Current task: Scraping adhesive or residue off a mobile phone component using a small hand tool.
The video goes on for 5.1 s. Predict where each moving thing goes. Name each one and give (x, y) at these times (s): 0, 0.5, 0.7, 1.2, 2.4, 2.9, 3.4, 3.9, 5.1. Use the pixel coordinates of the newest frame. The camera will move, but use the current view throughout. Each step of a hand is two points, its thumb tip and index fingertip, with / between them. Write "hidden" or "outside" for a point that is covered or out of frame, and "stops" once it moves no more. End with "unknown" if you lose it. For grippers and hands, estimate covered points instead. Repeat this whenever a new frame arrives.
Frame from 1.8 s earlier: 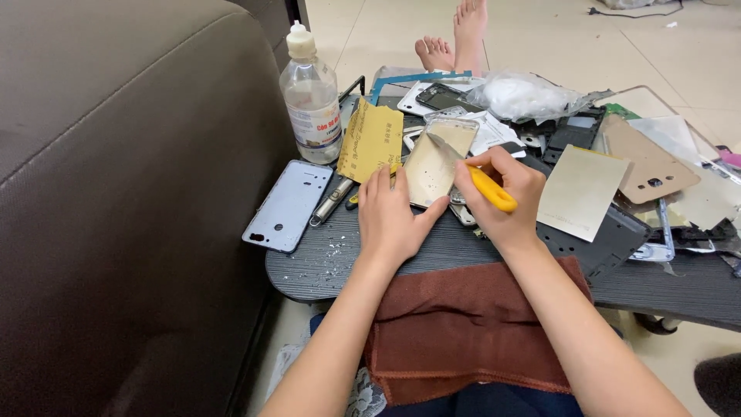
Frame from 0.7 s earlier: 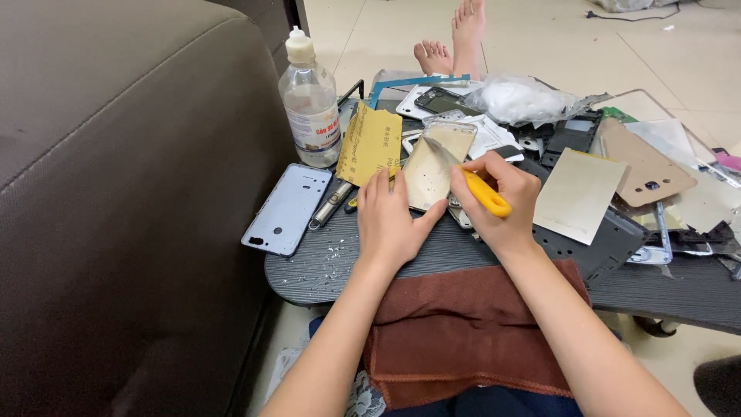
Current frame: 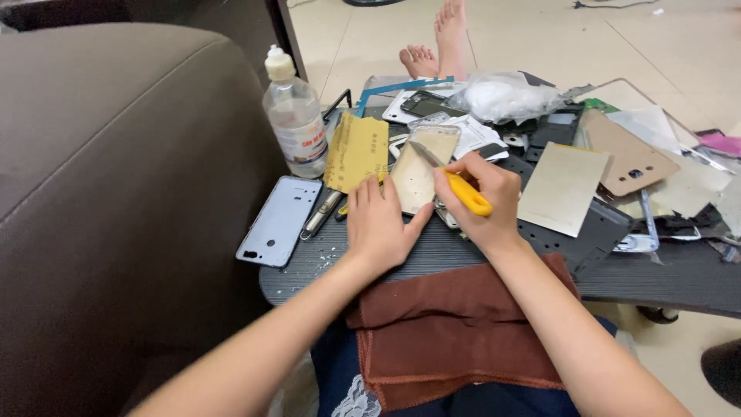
left hand: (433, 205)/(387, 180) (379, 254)/(364, 198) (358, 273)/(358, 232) (363, 283)/(367, 246) (374, 256)/(381, 212) (377, 262)/(385, 217) (385, 255)/(395, 205) (388, 257)/(393, 207) (389, 261)/(394, 207)

